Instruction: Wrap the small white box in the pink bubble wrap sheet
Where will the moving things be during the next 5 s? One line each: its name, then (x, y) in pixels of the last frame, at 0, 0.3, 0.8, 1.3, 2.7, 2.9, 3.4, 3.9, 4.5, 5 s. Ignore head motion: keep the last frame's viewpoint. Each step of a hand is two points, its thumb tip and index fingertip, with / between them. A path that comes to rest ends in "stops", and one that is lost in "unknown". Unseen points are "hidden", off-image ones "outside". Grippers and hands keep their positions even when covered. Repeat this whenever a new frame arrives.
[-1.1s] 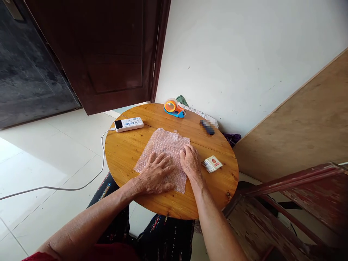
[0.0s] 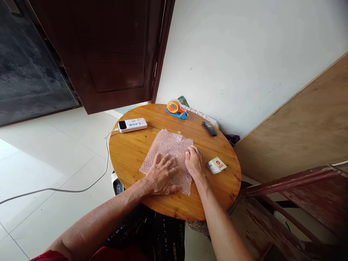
small white box: (216, 165) (216, 165) (216, 165) (216, 165) (172, 156) (171, 154) (170, 152) (170, 154) (172, 157) (172, 157)
left hand: (181, 189)/(180, 168) (180, 188)/(180, 167) (180, 187)/(180, 167) (180, 187)/(179, 167) (165, 176)/(166, 155) (166, 176)/(166, 152) (167, 177)/(165, 153) (163, 177)/(164, 153) (157, 178)/(159, 159) (161, 177)/(167, 162)
right hand: (188, 151)/(185, 147) (187, 151)/(185, 146) (188, 150)/(186, 145) (211, 163)/(222, 153) (175, 162)/(178, 147) (175, 162)/(179, 148) (175, 163)/(178, 152) (173, 162)/(176, 150) (180, 168)/(180, 154) (182, 173)/(176, 173)

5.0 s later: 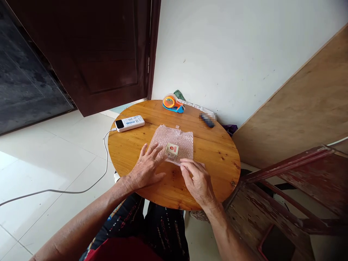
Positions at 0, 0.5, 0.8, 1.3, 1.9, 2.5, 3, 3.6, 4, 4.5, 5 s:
pink bubble wrap sheet: (172, 146) (174, 143) (172, 143) (173, 150) (176, 151) (175, 152) (174, 147) (171, 144) (171, 144) (177, 143) (179, 152)
left hand: (162, 173)/(167, 158) (169, 153)/(170, 153) (170, 150)/(170, 151) (168, 156)/(167, 158) (170, 156)/(167, 158) (168, 155)/(172, 151) (165, 149)/(166, 145) (153, 151)/(148, 148) (151, 154)/(149, 157) (167, 154)/(166, 156) (167, 157)/(172, 160)
right hand: (182, 166)/(177, 167) (184, 153)/(183, 157) (181, 150)/(181, 156) (180, 161)/(183, 162) (186, 159)/(192, 166) (191, 162)/(190, 159) (172, 161)/(167, 158) (166, 158)/(168, 160) (165, 158)/(167, 160) (169, 157)/(166, 148) (187, 158)/(183, 144)

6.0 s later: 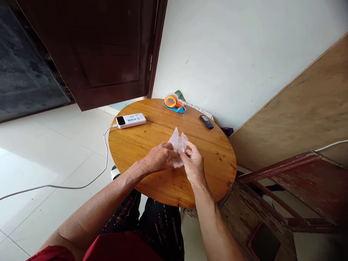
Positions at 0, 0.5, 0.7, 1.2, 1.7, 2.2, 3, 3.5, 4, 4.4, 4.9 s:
pink bubble wrap sheet: (179, 148) (177, 146) (176, 145) (176, 149) (176, 152) (178, 149) (177, 145) (178, 145) (174, 159) stops
left hand: (168, 159)/(175, 161) (170, 157)/(174, 150) (172, 155)/(172, 152) (172, 158)/(175, 146) (173, 160)/(176, 147) (174, 160)/(179, 152) (173, 158)/(177, 160) (172, 157)/(175, 153) (172, 158)/(174, 148) (170, 163)/(174, 153) (172, 155)/(168, 159)
right hand: (177, 149)/(184, 141) (174, 159)/(179, 142) (172, 162)/(177, 142) (183, 144)/(171, 134) (181, 140)/(172, 137) (187, 142)/(187, 143) (180, 135)/(183, 138) (181, 141)/(184, 143) (176, 161)/(176, 163) (176, 164)/(176, 165) (179, 149)/(178, 147)

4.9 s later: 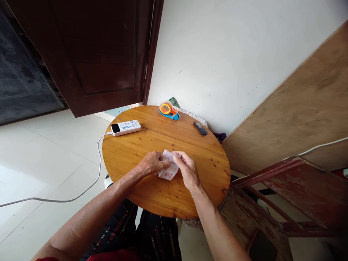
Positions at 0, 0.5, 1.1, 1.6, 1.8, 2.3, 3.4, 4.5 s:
small white box: (168, 169) (167, 165) (168, 164) (168, 162) (168, 162) hidden hidden hidden
left hand: (167, 162)/(163, 166) (169, 166)/(168, 154) (167, 162)/(165, 144) (167, 159)/(167, 143) (167, 159)/(167, 143) (168, 157)/(167, 144) (168, 159)/(170, 146) (168, 158)/(170, 154)
right hand: (173, 155)/(173, 154) (171, 155)/(172, 147) (171, 149)/(172, 145) (172, 151)/(176, 142) (172, 151)/(174, 144) (172, 155)/(170, 149) (178, 166)/(176, 152) (181, 175)/(183, 164)

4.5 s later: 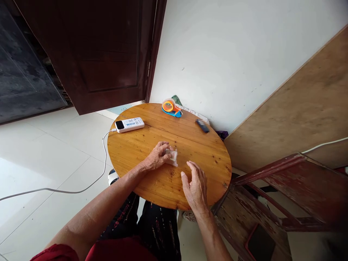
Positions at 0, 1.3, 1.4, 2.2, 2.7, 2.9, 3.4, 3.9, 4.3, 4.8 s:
left hand: (171, 155)/(173, 152) (171, 154)/(171, 152) (171, 153)/(171, 152) (171, 154)/(171, 152) (172, 156)/(169, 141) (173, 156)/(169, 143) (166, 156)/(166, 141) (166, 157)/(166, 141) (166, 158)/(167, 142) (170, 160)/(171, 141)
right hand: (183, 172)/(185, 161) (180, 167)/(182, 159) (180, 167)/(182, 159) (181, 168)/(182, 160) (174, 166)/(177, 144) (171, 161)/(172, 145) (173, 163)/(175, 146) (176, 157)/(173, 157) (176, 151)/(172, 154) (183, 138)/(179, 139)

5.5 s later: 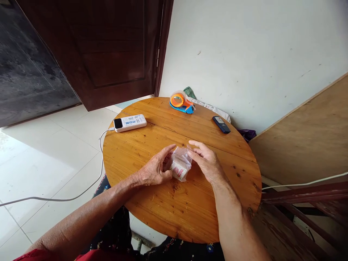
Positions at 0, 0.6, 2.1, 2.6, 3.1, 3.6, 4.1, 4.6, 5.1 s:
pink bubble wrap sheet: (181, 163) (180, 170) (181, 159) (180, 158) (182, 161) (181, 151) (180, 149) (183, 148) (176, 154)
small white box: (178, 170) hidden (179, 174) (176, 173) (178, 175) (184, 165) (180, 160) stops
left hand: (174, 175)/(177, 146) (174, 172)/(181, 154) (164, 153)/(168, 141) (162, 152)/(163, 142) (182, 152)/(175, 149) (164, 132)/(161, 133) (160, 141)/(162, 129) (181, 152)/(179, 143) (169, 194)/(169, 192)
right hand: (186, 150)/(186, 142) (199, 143)/(202, 140) (199, 143)/(198, 147) (192, 146)/(190, 147) (193, 146)/(187, 146) (202, 142)/(203, 144) (199, 147)/(204, 139) stops

